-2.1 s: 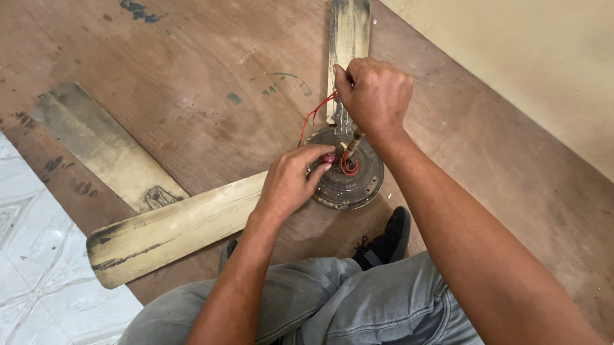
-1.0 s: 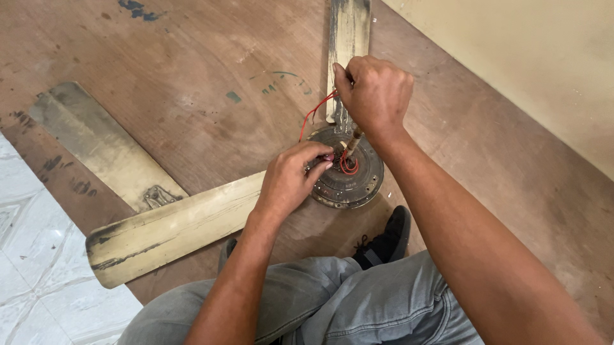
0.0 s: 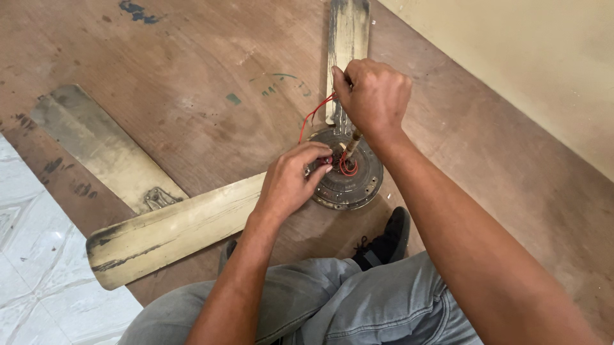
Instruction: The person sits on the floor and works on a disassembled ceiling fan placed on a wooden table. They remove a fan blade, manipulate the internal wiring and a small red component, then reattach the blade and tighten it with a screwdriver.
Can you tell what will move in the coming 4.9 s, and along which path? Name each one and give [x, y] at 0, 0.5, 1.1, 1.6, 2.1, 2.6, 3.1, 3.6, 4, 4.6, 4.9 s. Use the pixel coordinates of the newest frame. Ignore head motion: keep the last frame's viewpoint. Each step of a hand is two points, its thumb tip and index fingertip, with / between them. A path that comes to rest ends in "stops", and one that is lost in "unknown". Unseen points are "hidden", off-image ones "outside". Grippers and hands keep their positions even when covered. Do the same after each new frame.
left hand: [330, 168]/[329, 152] [330, 173]/[329, 150] [322, 169]/[319, 154] stops
right hand: [336, 70]/[353, 82] [332, 77]/[348, 78] [323, 159]/[324, 142] [324, 167]/[322, 147] stops

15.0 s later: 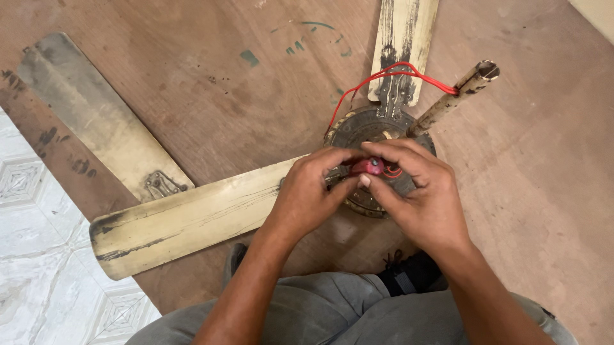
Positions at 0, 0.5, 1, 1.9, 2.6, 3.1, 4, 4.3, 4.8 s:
red-handled screwdriver: [368, 167] [355, 155] [326, 122] [318, 180] [336, 220] [341, 227] [346, 230] [345, 227] [337, 214]
small metal screw: hidden hidden hidden [475, 202] hidden hidden hidden [521, 230] [521, 231]
left hand: [363, 180]/[360, 154] [356, 172]/[356, 148] [339, 139]/[323, 119] [330, 187]/[322, 167] [343, 230]/[340, 215] [347, 236]/[343, 218] [353, 242]/[348, 225] [351, 240]/[346, 222] [342, 227]/[337, 211]
right hand: [366, 180]/[366, 146] [379, 164]/[375, 144] [346, 180]/[346, 171] [492, 201]/[483, 187] [487, 289]/[488, 281] [470, 304]/[472, 297] [518, 218]/[522, 212] [526, 230]/[530, 225] [537, 238]/[549, 230]

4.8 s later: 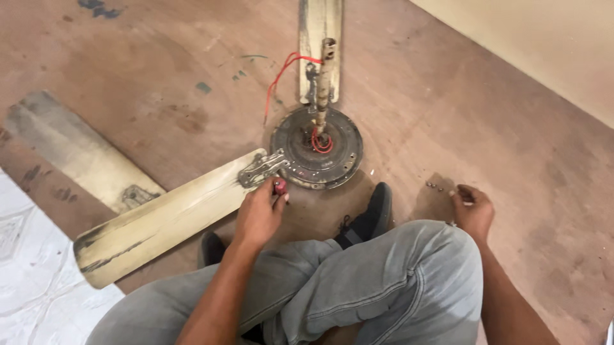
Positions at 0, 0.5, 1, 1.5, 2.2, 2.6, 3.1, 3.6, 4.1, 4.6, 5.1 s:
red-handled screwdriver: [280, 188] [276, 175] [280, 115] [289, 117] [283, 126] [285, 127] [289, 118] [292, 115] [292, 114] [293, 114] [298, 116]
left hand: [285, 197]/[280, 186] [280, 180]/[272, 170] [279, 134]/[272, 105] [274, 144]/[272, 128] [281, 140]/[278, 129] [282, 140]/[280, 129] [279, 153]/[279, 146] [271, 156]/[275, 150] [272, 155]/[277, 152] [274, 157]/[278, 150] [280, 158]/[279, 155]
right hand: [451, 190]/[459, 183] [339, 192]/[332, 170] [284, 123]/[278, 100] [298, 116]/[297, 95] [286, 129]/[282, 109] [288, 129]/[285, 108] [297, 118]/[296, 95] [299, 114]/[300, 91] stops

